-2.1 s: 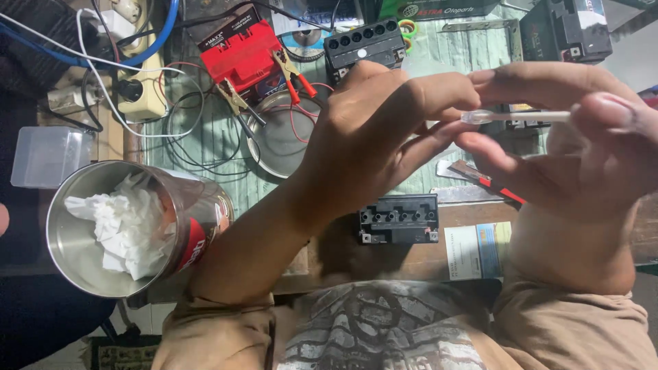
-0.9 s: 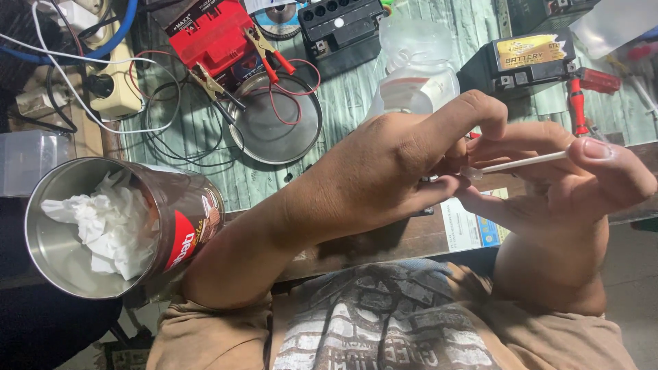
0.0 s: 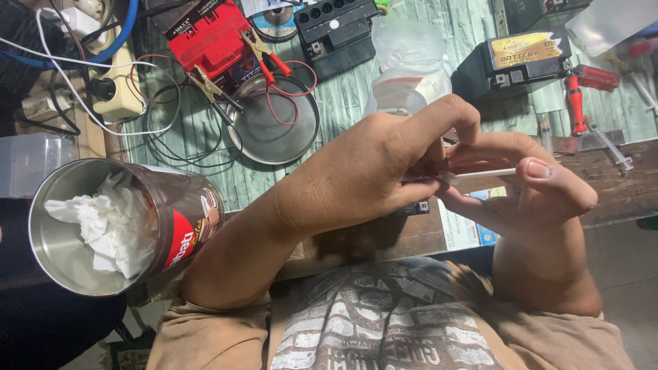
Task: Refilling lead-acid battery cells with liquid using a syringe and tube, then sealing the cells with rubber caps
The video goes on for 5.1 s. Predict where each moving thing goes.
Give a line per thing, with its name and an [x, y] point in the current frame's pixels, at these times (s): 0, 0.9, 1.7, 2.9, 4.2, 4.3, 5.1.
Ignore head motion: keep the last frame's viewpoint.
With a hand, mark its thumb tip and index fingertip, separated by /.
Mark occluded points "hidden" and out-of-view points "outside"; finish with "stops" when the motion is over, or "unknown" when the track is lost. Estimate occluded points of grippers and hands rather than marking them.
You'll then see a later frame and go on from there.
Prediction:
right hand: [435, 179]/[528, 180] [431, 184]/[513, 173] [432, 188]/[502, 175] [430, 190]/[487, 174] [431, 192]/[468, 175] [431, 192]/[467, 175] [429, 191]/[462, 173]

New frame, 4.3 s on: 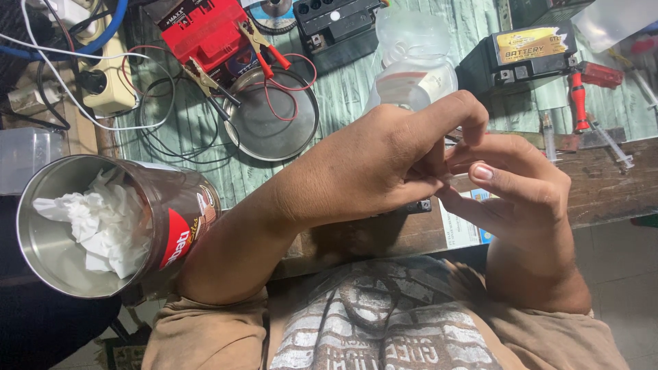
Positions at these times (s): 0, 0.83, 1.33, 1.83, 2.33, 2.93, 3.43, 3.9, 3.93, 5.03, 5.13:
thin clear syringe with white plunger: [450, 180] [449, 179] [448, 179] [444, 179] [442, 178] [456, 163] [466, 47] [446, 40] [444, 38] [429, 42] [429, 42]
left hand: [445, 185]/[465, 149] [442, 183]/[462, 150] [445, 183]/[462, 150] [445, 180]/[461, 150] [441, 180]/[464, 147] [457, 169]/[479, 129] [440, 91]/[436, 31] [447, 64]/[426, 10] [448, 64]/[426, 8] [437, 54]/[421, 15] [436, 53]/[422, 20]
right hand: [435, 190]/[476, 173] [434, 189]/[469, 172] [437, 189]/[463, 173] [438, 191]/[458, 176] [434, 188]/[453, 174] [449, 172]/[474, 155] [463, 58]/outside [441, 41]/[456, 19] [437, 43]/[449, 21] [440, 35]/[425, 41] [444, 31]/[429, 39]

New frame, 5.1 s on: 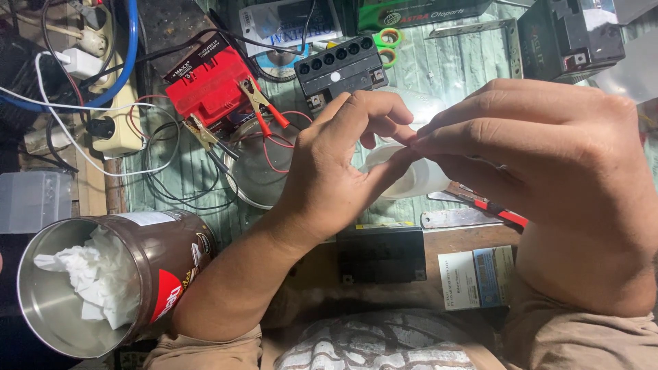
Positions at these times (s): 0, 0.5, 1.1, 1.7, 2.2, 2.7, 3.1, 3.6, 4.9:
left hand: [423, 149]/[406, 121] [422, 147]/[402, 137] [424, 150]/[401, 139] [425, 149]/[398, 142] stops
right hand: [426, 141]/[410, 148] [425, 148]/[415, 150] [420, 152]/[427, 151] [423, 157]/[433, 146] [434, 155]/[429, 143] [426, 146]/[428, 146] [424, 146]/[429, 145] [432, 154]/[431, 143] [446, 169]/[449, 148]

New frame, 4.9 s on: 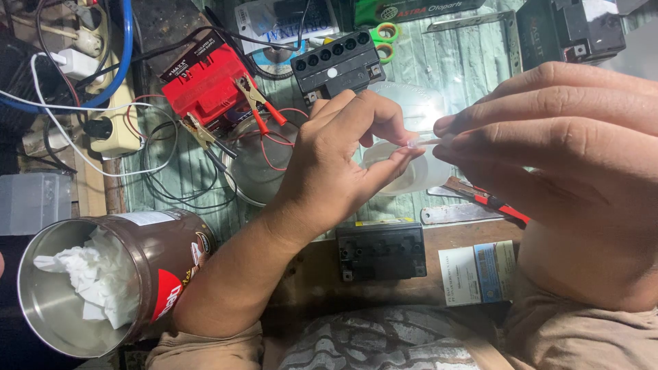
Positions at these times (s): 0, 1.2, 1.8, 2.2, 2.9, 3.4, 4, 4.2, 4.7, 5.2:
thin clear syringe with white plunger: [419, 143] [419, 144] [421, 147] [425, 194] [483, 325] [477, 298] [471, 289] [469, 285] [460, 280] [459, 278]
left hand: [417, 148]/[396, 139] [422, 150]/[397, 138] [423, 153]/[393, 146] [423, 188]/[397, 185] [464, 305]/[435, 312] [456, 286]/[440, 280] [446, 273]/[441, 271] [441, 270]/[437, 266] [441, 267]/[427, 266] [448, 271]/[426, 265]
right hand: [444, 163]/[446, 141] [452, 175]/[460, 152] [458, 174]/[471, 152] [412, 211]/[466, 209] [476, 298]/outside [473, 294]/[591, 369] [456, 290]/[569, 350] [453, 284]/[564, 341] [457, 278]/[548, 314] [459, 275]/[544, 302]

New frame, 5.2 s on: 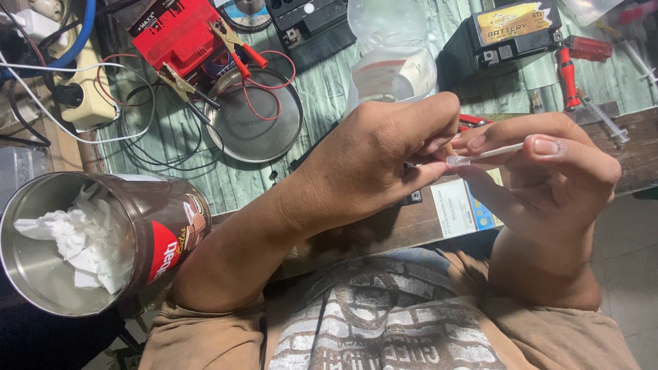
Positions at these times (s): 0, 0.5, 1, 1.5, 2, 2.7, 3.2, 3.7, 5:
right hand: [457, 170]/[542, 148] [452, 170]/[529, 147] [453, 172]/[526, 151] [456, 174]/[521, 149] [451, 173]/[519, 146] [453, 172]/[508, 150] [456, 170]/[496, 151] [459, 172]/[491, 154] [460, 165]/[475, 162]

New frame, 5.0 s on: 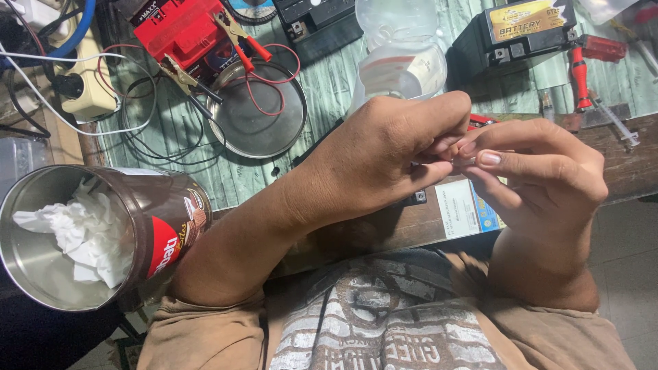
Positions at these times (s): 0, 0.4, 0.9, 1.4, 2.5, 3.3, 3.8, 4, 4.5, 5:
thin clear syringe with white plunger: [462, 162] [461, 162] [460, 163] [459, 163] [450, 124] [407, 21] stops
left hand: [451, 166]/[435, 142] [449, 167]/[434, 146] [457, 166]/[435, 144] [452, 167]/[437, 145] [463, 143]/[424, 115] [415, 36]/[387, 10] [409, 34]/[368, 39] [407, 38]/[368, 41] [407, 41]/[365, 47] [407, 38]/[372, 44]
right hand: [469, 167]/[485, 164] [464, 166]/[480, 163] [464, 167]/[476, 165] [457, 167]/[471, 167] [473, 133]/[485, 111] [412, 13]/[405, 21] [412, 15]/[402, 20] [406, 8]/[403, 23] [411, 6]/[407, 15] [416, 12]/[417, 11]

